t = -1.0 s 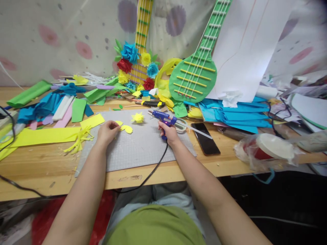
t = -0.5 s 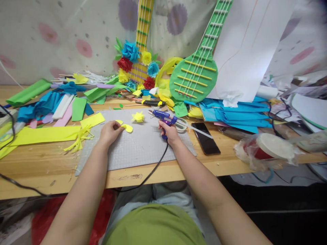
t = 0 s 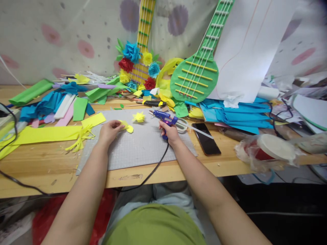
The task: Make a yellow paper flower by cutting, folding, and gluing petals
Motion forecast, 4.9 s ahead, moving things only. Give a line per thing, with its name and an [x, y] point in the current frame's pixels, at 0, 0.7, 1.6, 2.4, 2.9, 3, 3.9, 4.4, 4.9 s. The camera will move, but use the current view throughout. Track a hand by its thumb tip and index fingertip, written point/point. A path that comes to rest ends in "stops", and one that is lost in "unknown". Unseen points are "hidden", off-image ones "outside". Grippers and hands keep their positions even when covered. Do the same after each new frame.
blue hot glue gun: [165, 118] [158, 122] [154, 127] [154, 126] [156, 124] [159, 122] [162, 119] stops
yellow paper petal: [126, 126] [133, 122] [134, 124] [136, 125] [138, 124] [137, 123] hidden hidden hidden
left hand: [125, 126]/[122, 125] [133, 124]/[133, 126] [133, 125]/[133, 128] [134, 127]/[135, 129] [135, 127]/[136, 127] [134, 127]/[135, 127] [134, 118]/[134, 120] [136, 121]/[136, 121] [138, 126]/[137, 115]
right hand: [160, 121]/[161, 125] [153, 127]/[155, 130] [150, 131]/[150, 130] [150, 131]/[150, 129] [152, 128]/[153, 129] [154, 126]/[156, 128] [156, 123]/[159, 128] stops

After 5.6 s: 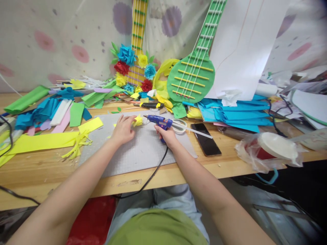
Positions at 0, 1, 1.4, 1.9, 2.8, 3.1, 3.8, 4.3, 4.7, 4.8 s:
blue hot glue gun: [160, 122] [161, 121] [161, 121] [162, 120] [161, 121] [161, 121] [150, 131] stops
yellow paper petal: hidden hidden hidden [122, 131] [123, 130] [122, 130] [130, 128] stops
left hand: [130, 130]/[137, 117] [140, 125]/[141, 114] [132, 125]/[139, 115] [114, 124]/[113, 125] [122, 132]/[119, 131] [120, 130]/[115, 128] [132, 130]/[125, 126] stops
right hand: [155, 125]/[157, 129] [156, 125]/[158, 129] [156, 125]/[157, 128] [156, 125]/[157, 128] [155, 125]/[157, 128] [155, 125]/[157, 128] [147, 136]/[147, 134] stops

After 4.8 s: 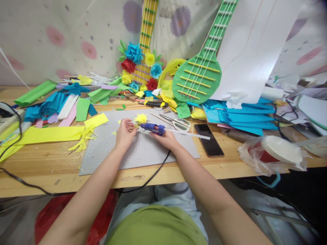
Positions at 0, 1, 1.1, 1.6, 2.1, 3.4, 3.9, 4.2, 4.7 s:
blue hot glue gun: [154, 128] [159, 123] [163, 120] [168, 117] stops
yellow paper petal: [136, 126] [138, 126] [139, 126] [132, 115] hidden hidden hidden hidden hidden
left hand: [137, 128]/[131, 122] [139, 130]/[136, 120] [138, 129]/[136, 119] [134, 119]/[127, 101] [137, 118]/[140, 105] [136, 127]/[142, 109] [137, 127]/[144, 109] [137, 128]/[143, 110] [144, 123]/[138, 107]
right hand: [151, 134]/[150, 131] [154, 128]/[156, 131] [158, 124]/[159, 128] [163, 121]/[164, 125] stops

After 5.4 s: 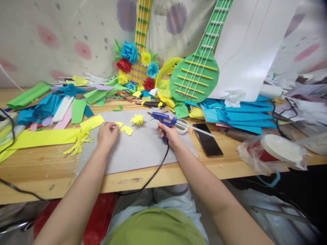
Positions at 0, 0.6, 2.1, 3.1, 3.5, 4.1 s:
blue hot glue gun: [165, 119] [164, 119] [164, 119] [156, 125] [151, 130] [150, 130]
yellow paper petal: [123, 129] [125, 128] [123, 127] [130, 128] stops
left hand: [118, 126]/[117, 126] [123, 129]/[120, 130] [124, 130]/[119, 126] [129, 127]/[124, 123] [131, 128]/[126, 123] [132, 127]/[125, 123]
right hand: [159, 123]/[160, 126] [159, 124]/[160, 127] [159, 124]/[160, 127] [152, 130]/[153, 131] [148, 135]/[149, 134] [147, 135]/[149, 135]

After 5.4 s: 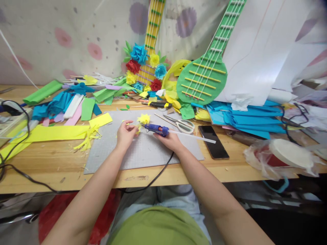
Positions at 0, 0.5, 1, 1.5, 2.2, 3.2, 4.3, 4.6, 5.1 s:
blue hot glue gun: [157, 129] [157, 130] [157, 130] [163, 125] [175, 117] stops
yellow paper petal: [139, 127] [139, 126] [140, 126] [140, 127] [142, 120] [138, 113] hidden hidden hidden
left hand: [139, 127]/[133, 123] [140, 126]/[133, 123] [141, 127]/[135, 123] [140, 128]/[135, 122] [144, 121]/[137, 115] [134, 115]/[139, 110] [136, 115]/[144, 112] [129, 122]/[137, 105] [133, 124]/[145, 109]
right hand: [155, 134]/[155, 133] [154, 135]/[155, 134] [154, 135]/[155, 134] [158, 129]/[160, 132] [170, 120]/[169, 125] stops

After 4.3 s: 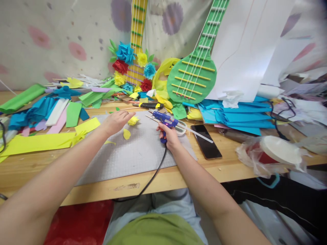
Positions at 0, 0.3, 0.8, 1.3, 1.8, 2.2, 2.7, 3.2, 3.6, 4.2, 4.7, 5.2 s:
left hand: [125, 119]/[134, 115] [118, 126]/[125, 108] [123, 129]/[134, 112] [124, 128]/[134, 112] [125, 126]/[132, 108] [125, 125]/[131, 108] [127, 118]/[132, 113] [131, 116]/[126, 114] [137, 124]/[132, 115] [136, 119]/[134, 113] [123, 129]/[122, 129] [127, 136]/[126, 131]

